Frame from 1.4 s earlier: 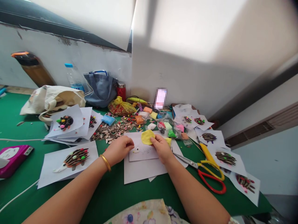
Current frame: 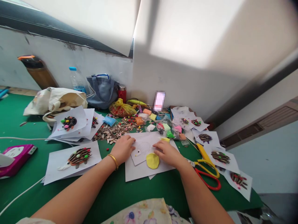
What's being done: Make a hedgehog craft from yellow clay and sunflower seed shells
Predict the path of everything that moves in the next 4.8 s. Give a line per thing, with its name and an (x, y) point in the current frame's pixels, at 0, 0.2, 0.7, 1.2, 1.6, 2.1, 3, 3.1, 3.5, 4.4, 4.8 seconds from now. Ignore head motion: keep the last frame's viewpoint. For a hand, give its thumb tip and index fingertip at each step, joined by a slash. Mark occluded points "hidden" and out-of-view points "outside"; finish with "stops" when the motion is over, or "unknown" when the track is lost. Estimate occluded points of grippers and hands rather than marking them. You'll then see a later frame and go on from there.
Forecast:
small white paper with hedgehog outline: (144, 150) (145, 149) (144, 140) (144, 145) stops
thin pink clay tool: hidden hidden (165, 144) (157, 139) (150, 144) (148, 146) (150, 147) (149, 148) (151, 146) (149, 147) (149, 147)
left hand: (134, 147)/(135, 142) (134, 147)/(134, 141) (131, 141)/(129, 143) (135, 147)/(130, 145) (138, 156)/(143, 144) (140, 155)/(145, 150) stops
right hand: (155, 152)/(152, 147) (160, 146)/(156, 141) (168, 147)/(168, 148) (160, 139)/(158, 139) (153, 145)/(150, 144) (151, 147)/(150, 148) (153, 150)/(151, 150) stops

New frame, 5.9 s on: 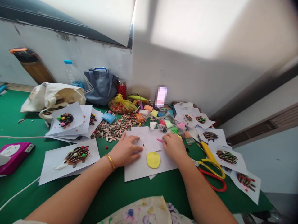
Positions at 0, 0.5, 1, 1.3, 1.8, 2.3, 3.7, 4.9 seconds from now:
flat yellow clay disc: (153, 160) (152, 161) (153, 154) (153, 142) (156, 136) (157, 145) (144, 150) (141, 150)
small white paper with hedgehog outline: (146, 142) (148, 141) (146, 144) (146, 144) (149, 149) (147, 151) (150, 159) (150, 159)
thin pink clay tool: (161, 141) hidden hidden hidden hidden hidden (175, 148) (175, 148)
left hand: (139, 154)/(143, 150) (132, 147)/(140, 151) (135, 147)/(137, 147) (144, 157)/(141, 136) (148, 161)/(145, 136) (140, 161)/(144, 137) (143, 143)/(143, 141) (142, 141)/(143, 145)
right hand: (165, 141)/(163, 140) (152, 160)/(155, 156) (153, 147)/(153, 148) (156, 140)/(154, 137) (159, 136)/(158, 130) (160, 142)/(156, 137) (148, 146)/(145, 142) (146, 147)/(142, 140)

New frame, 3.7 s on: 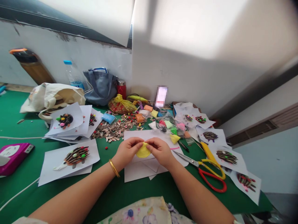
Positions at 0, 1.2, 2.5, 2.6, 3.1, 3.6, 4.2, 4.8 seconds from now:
flat yellow clay disc: (143, 151) (141, 151) (145, 146) stops
left hand: (143, 143)/(143, 141) (142, 141)/(143, 146) (144, 144)/(142, 140) (144, 145)/(142, 143) (140, 146)/(142, 140) (141, 146)/(143, 140) (144, 155)/(145, 139) (141, 146)/(143, 138)
right hand: (147, 146)/(145, 142) (146, 147)/(142, 141) (148, 144)/(146, 140) (148, 142)/(148, 135) (148, 141)/(144, 139) (150, 143)/(146, 135) stops

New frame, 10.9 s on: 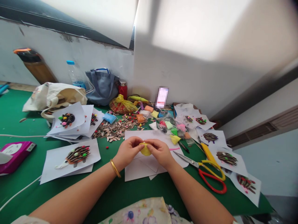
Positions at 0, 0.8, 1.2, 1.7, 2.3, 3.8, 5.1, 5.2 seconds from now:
flat yellow clay disc: (146, 149) (147, 147) (145, 144) (143, 144) (144, 146) (144, 149) (153, 144) (152, 144)
left hand: (145, 145)/(143, 143) (143, 143)/(145, 140) (143, 141)/(141, 139) (144, 143)/(141, 139) (145, 146)/(144, 141) (143, 141)/(142, 137) (142, 156)/(144, 135) (141, 157)/(144, 135)
right hand: (148, 145)/(145, 142) (149, 143)/(147, 141) (152, 139)/(148, 133) (150, 140)/(148, 139) (150, 141)/(149, 144) (148, 144)/(144, 142) (154, 141)/(152, 137) (153, 142)/(150, 138)

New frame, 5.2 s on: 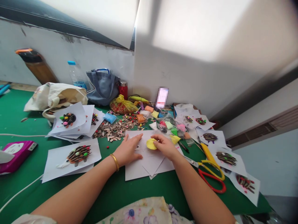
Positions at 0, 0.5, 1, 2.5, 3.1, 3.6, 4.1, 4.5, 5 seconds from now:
flat yellow clay disc: (152, 144) (145, 144) (146, 145) (146, 143) (145, 143) (147, 143) (147, 144) stops
left hand: (142, 157)/(144, 135) (143, 155)/(144, 138) (145, 149)/(145, 142) (138, 146)/(143, 139) (145, 150)/(144, 138) (144, 147)/(146, 142) (144, 148)/(146, 142) (144, 148)/(146, 142) (141, 149)/(144, 142)
right hand: (153, 142)/(150, 138) (146, 142)/(142, 138) (153, 144)/(146, 136) (152, 146)/(150, 144) (152, 145)/(150, 144) (157, 141)/(151, 137) (156, 143)/(150, 138) (156, 146)/(150, 141) (155, 146)/(149, 141)

